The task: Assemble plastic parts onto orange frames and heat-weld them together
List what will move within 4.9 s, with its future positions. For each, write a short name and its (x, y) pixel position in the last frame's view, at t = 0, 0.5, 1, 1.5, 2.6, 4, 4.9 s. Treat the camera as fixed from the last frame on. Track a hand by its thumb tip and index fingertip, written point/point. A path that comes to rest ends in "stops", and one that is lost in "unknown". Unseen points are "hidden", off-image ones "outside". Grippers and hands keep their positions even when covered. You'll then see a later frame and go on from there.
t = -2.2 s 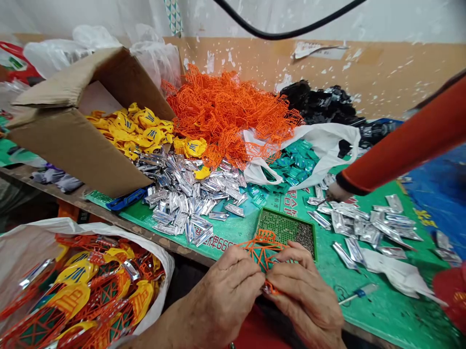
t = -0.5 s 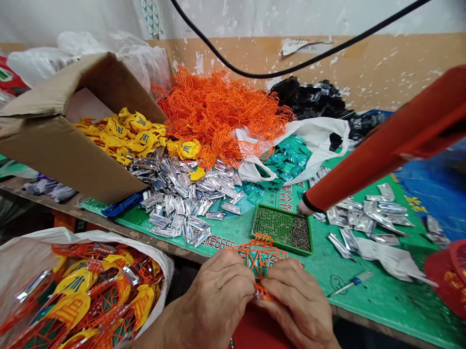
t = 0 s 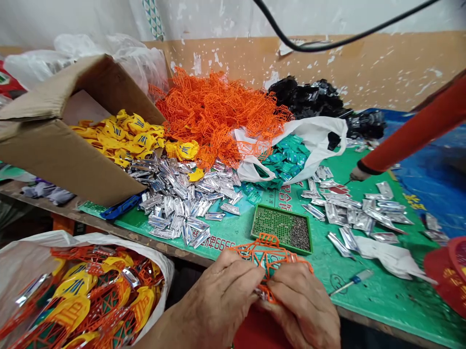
orange plastic lattice frame: (265, 261) (264, 265) (263, 264) (265, 262) (260, 261) (265, 265) (267, 272)
left hand: (247, 288)/(267, 285) (247, 296)/(264, 308) (251, 295)/(259, 303) (249, 292)/(265, 295) (252, 292)/(267, 293) (252, 284)/(265, 290) (249, 294)/(269, 296)
right hand: (268, 296)/(266, 292) (267, 297)/(264, 297) (266, 300)/(262, 294) (272, 295)/(265, 293) (266, 295)/(260, 289) (270, 299)/(281, 282) (271, 310)/(284, 304)

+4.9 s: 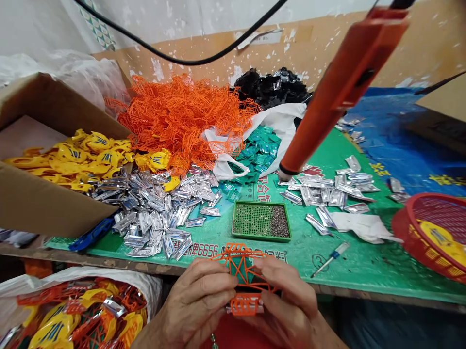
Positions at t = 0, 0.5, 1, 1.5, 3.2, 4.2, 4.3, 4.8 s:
orange plastic lattice frame: (241, 271) (242, 266) (238, 261) (223, 253) (213, 259) stops
orange corded electric tool: (339, 92) (339, 92) (339, 92) (339, 92) outside (262, 197) (262, 193) (263, 192)
left hand: (223, 299)/(242, 297) (231, 298)/(243, 303) (232, 294)/(240, 301) (220, 269)/(228, 278) (207, 256)/(211, 272) (209, 257)/(214, 275) stops
right hand: (250, 309)/(257, 301) (251, 295)/(256, 285) (248, 290)/(245, 281) (235, 268)/(226, 266) (448, 94)/outside (216, 212)/(224, 186) (210, 214)/(222, 177) (205, 216)/(223, 176)

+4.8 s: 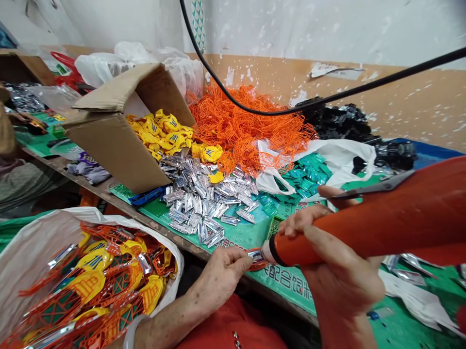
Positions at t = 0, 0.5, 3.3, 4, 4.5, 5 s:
orange plastic lattice frame: (256, 261) (254, 263) (256, 241) (240, 256) (214, 238) (203, 228)
orange corded electric tool: (382, 223) (387, 236) (417, 199) hidden hidden hidden
left hand: (256, 256)/(250, 274) (258, 259)/(254, 278) (252, 266)/(253, 273) (235, 232)/(257, 237) (210, 224)/(226, 236) (196, 217)/(215, 225)
right hand: (306, 222)/(328, 194) (297, 234)/(320, 205) (319, 226)/(378, 206) (250, 230)/(247, 234) (207, 168)/(208, 163) (208, 167)/(210, 162)

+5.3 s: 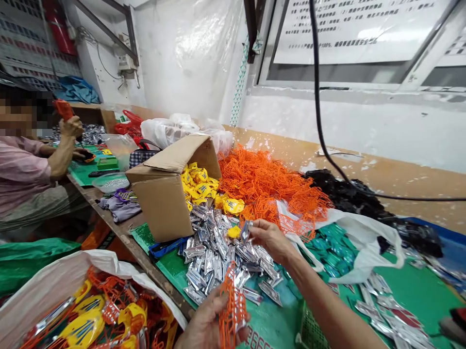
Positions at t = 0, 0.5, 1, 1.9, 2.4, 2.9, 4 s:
orange plastic lattice frame: (232, 310) (257, 335) (256, 339) (232, 344) (232, 337) stops
silver plastic piece: (245, 230) (284, 311) (282, 326) (269, 328) (264, 328) stops
silver plastic piece: hidden hidden hidden (271, 292) (269, 290) (250, 294) (260, 303)
left hand: (229, 292)/(233, 287) (265, 320)/(256, 297) (263, 315)/(257, 300) (228, 318)/(233, 316) (227, 317)/(231, 310) (226, 317)/(232, 314) (225, 314)/(229, 308)
right hand: (245, 226)/(246, 232) (290, 312)/(286, 307) (286, 325)/(279, 319) (265, 326)/(258, 332) (275, 301)/(269, 298) (256, 302)/(255, 305) (270, 305)/(266, 309)

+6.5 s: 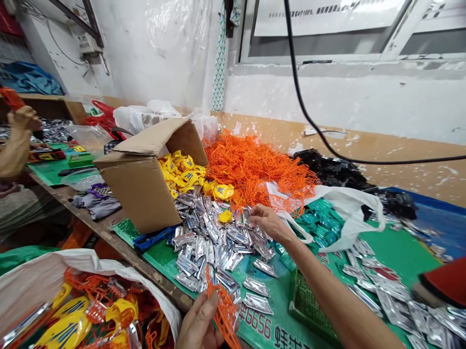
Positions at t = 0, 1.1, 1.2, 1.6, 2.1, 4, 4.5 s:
orange plastic lattice frame: hidden (248, 323) (248, 324) (248, 318) (239, 318) hidden hidden
silver plastic piece: (248, 215) (261, 304) (261, 304) (262, 298) (261, 305) hidden hidden
right hand: (245, 216)/(245, 216) (264, 306)/(257, 278) (262, 306)/(257, 279) (260, 299)/(257, 279) (261, 309)/(252, 280) unknown

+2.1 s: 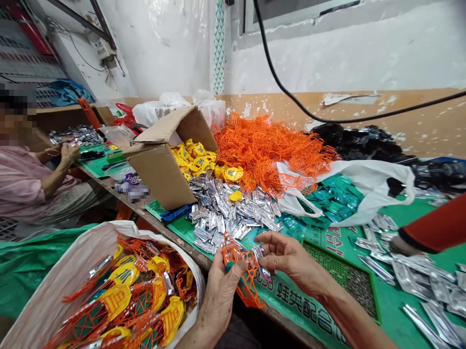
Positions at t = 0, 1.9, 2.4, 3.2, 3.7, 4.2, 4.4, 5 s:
orange plastic lattice frame: (242, 269) hidden hidden (238, 266) (269, 274) (266, 278) (265, 276) (261, 274)
silver plastic piece: hidden hidden hidden (269, 240) (283, 254) (280, 256) (282, 256) (277, 266)

